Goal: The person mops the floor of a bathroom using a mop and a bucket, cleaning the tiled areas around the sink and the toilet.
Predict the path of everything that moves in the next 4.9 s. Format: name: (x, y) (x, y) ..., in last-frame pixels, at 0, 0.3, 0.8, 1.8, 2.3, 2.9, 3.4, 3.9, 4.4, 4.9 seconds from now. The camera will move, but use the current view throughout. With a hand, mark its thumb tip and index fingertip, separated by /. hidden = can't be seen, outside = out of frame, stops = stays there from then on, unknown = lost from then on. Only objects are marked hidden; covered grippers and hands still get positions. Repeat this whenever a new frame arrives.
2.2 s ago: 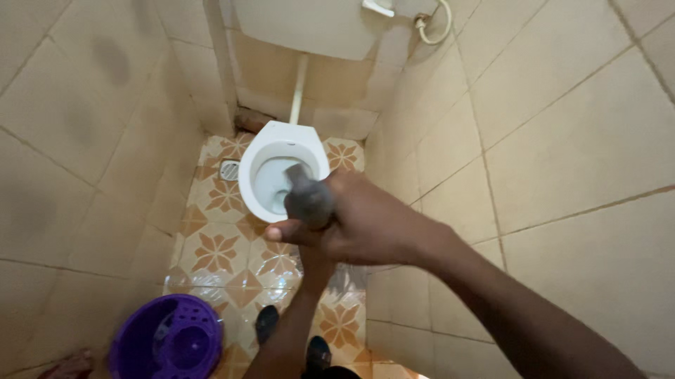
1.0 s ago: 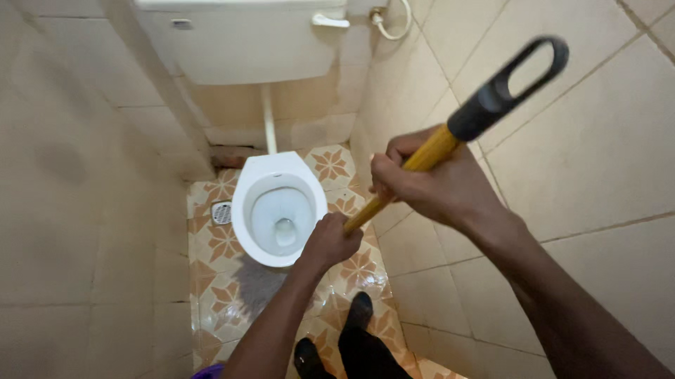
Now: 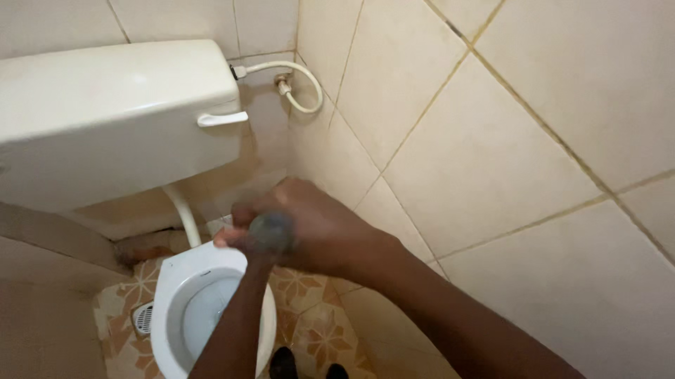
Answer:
string mop with wooden handle: (270, 232) (276, 193) (300, 196) (373, 330) outside outside (37, 361) (4, 254) outside outside
left hand: (271, 207)/(263, 214) (257, 199)/(253, 213) (293, 209)/(281, 206) (363, 328)/(358, 343) outside outside (110, 313)/(104, 312) (73, 232)/(87, 243) (101, 286)/(97, 283) (88, 257)/(84, 256)
right hand: (220, 249)/(253, 260) (214, 198)/(239, 210) (286, 146)/(307, 176) (376, 279)/(428, 324) outside outside outside outside outside outside

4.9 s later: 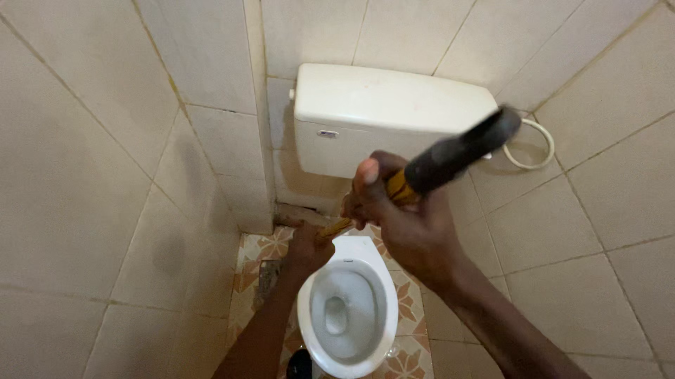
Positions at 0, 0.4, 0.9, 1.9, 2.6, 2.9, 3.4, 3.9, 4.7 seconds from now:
string mop with wooden handle: (335, 228) (329, 212) (356, 187) (306, 206) (305, 291) (320, 355) outside outside outside
left hand: (327, 242)/(323, 239) (334, 217)/(330, 220) (335, 232)/(332, 232) (320, 222)/(314, 216) (303, 288)/(287, 279) (306, 343)/(293, 338) outside outside outside
right hand: (366, 167)/(364, 208) (340, 172)/(342, 202) (305, 156)/(321, 193) (313, 163)/(317, 185) (324, 278)/(327, 299) (355, 351)/(365, 375) outside unknown

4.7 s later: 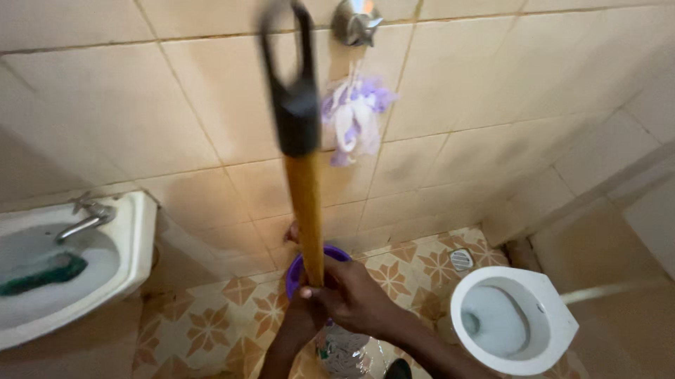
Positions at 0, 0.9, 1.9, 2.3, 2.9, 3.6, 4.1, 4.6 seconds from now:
string mop with wooden handle: (311, 247) (318, 187) (420, 82) (399, 114) (368, 159) (366, 172) (361, 179) (355, 188)
left hand: (330, 288)/(328, 269) (346, 203)/(343, 234) (410, 131)/(400, 146) (396, 166)/(378, 180) (329, 232)/(331, 212) (324, 221)/(327, 204) (329, 216)/(330, 197) (328, 231)/(328, 212)
right hand: (307, 293)/(306, 281) (420, 141)/(399, 88) (444, 28)/outside (419, 36)/outside (358, 177)/(354, 165) (358, 180)/(355, 176) (357, 190)/(352, 180) (359, 199)/(352, 188)

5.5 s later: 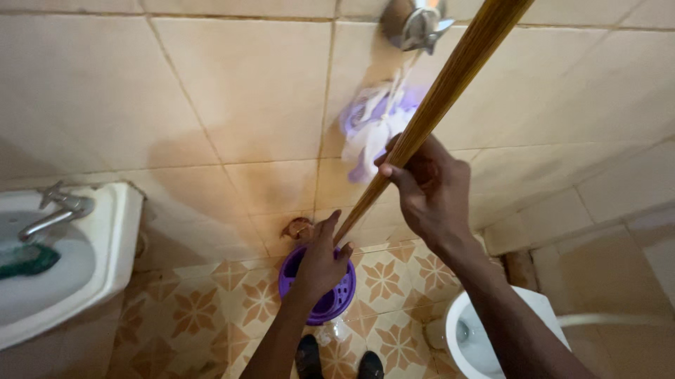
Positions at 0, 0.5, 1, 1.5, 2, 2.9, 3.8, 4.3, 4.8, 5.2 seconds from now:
string mop with wooden handle: (364, 203) (472, 210) (659, 226) (576, 268) (482, 313) (346, 328) (217, 320) (303, 291) (233, 318) (301, 309)
left hand: (350, 247)/(339, 212) (431, 226)/(429, 212) (578, 240)/(604, 215) (541, 275)/(526, 281) (425, 322)/(414, 319) (349, 317)/(338, 318) (231, 299)/(216, 288) (316, 272)/(312, 292) (242, 301)/(238, 311) (295, 290)/(301, 298)
right hand: (384, 163)/(389, 144) outside outside (642, 254)/(660, 246) (624, 265)/(603, 270) (458, 298)/(436, 341) (234, 328)/(242, 329) (297, 262)/(305, 289) (248, 300)/(254, 323) (320, 290)/(336, 309)

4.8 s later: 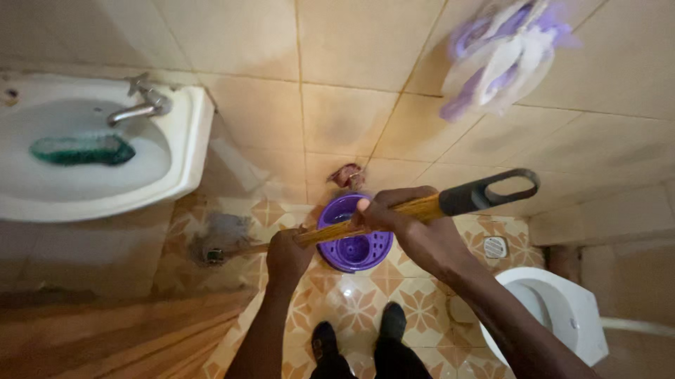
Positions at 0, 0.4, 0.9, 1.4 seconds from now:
string mop with wooden handle: (320, 235) (385, 237) (473, 254) (400, 319)
left hand: (315, 229)/(309, 239) (368, 225)/(371, 235) (443, 257)/(436, 264) (370, 323)/(363, 324)
right hand: (364, 206)/(363, 229) (433, 208)/(443, 231) (541, 207)/(550, 234) (463, 306)/(466, 319)

